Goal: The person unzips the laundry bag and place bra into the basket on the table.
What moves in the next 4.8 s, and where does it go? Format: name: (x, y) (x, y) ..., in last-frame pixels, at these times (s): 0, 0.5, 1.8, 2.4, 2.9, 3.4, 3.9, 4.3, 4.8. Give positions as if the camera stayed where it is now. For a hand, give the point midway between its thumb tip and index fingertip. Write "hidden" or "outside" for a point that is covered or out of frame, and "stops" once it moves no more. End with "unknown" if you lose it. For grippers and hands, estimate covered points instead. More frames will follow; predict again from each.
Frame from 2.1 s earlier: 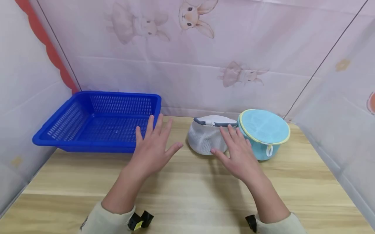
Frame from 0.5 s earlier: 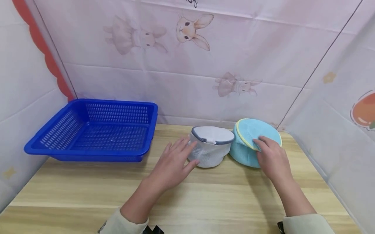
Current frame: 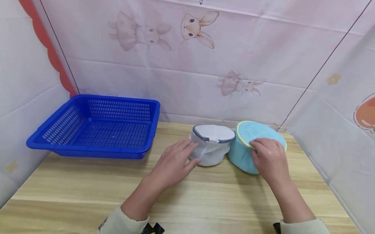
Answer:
teal mesh laundry bag with yellow trim: (254, 146) (249, 160) (211, 165) (214, 165) (213, 165) (210, 166) (210, 165) (209, 165) (202, 165)
white mesh laundry bag with gray zipper: (212, 144) (206, 145) (175, 130) stops
left hand: (197, 151) (196, 153) (189, 154) (200, 163) (200, 162) (196, 160) (199, 162) (196, 160) (190, 155)
right hand: (250, 146) (236, 155) (196, 164) (200, 164) (201, 164) (202, 162) (201, 162) (202, 162) (206, 160)

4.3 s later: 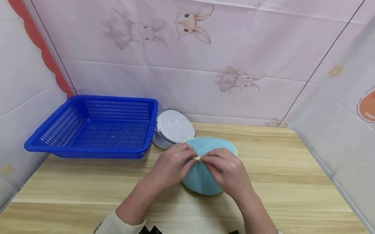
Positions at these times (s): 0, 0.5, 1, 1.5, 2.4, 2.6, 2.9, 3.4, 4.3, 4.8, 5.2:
teal mesh laundry bag with yellow trim: (206, 164) (199, 165) (198, 164) (198, 165) stops
left hand: (194, 159) (188, 154) (187, 154) (195, 159) (193, 159) (192, 158) (192, 157) (197, 162) (193, 159) stops

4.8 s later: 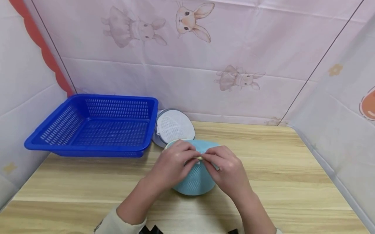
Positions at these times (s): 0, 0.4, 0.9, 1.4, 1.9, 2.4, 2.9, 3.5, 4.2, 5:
right hand: (200, 159) (201, 158) (209, 156) (206, 158) (204, 158) (212, 156) (208, 158) stops

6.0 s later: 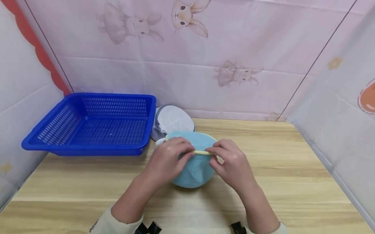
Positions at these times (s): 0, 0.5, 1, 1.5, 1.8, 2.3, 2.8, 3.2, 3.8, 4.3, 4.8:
right hand: (208, 153) (206, 156) (201, 156) (207, 153) (206, 154) (205, 155) (206, 154) (201, 157) (207, 155) (199, 158) (205, 155)

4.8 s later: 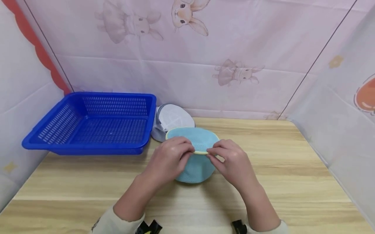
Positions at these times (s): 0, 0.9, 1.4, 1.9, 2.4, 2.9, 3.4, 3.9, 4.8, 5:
right hand: (205, 154) (202, 156) (208, 153) (202, 158) (200, 158) (215, 155) (208, 155) (208, 155) (201, 157) (205, 155)

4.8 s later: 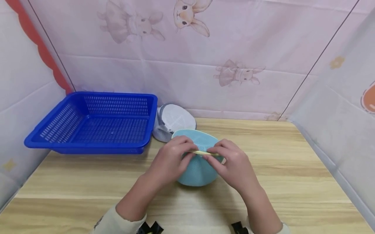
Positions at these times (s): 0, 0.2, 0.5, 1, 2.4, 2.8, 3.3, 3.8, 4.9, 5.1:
left hand: (194, 152) (193, 152) (195, 152) (198, 155) (195, 153) (202, 159) (193, 152) (195, 152) stops
right hand: (203, 156) (207, 154) (212, 152) (205, 155) (209, 155) (203, 158) (212, 153) (204, 156) stops

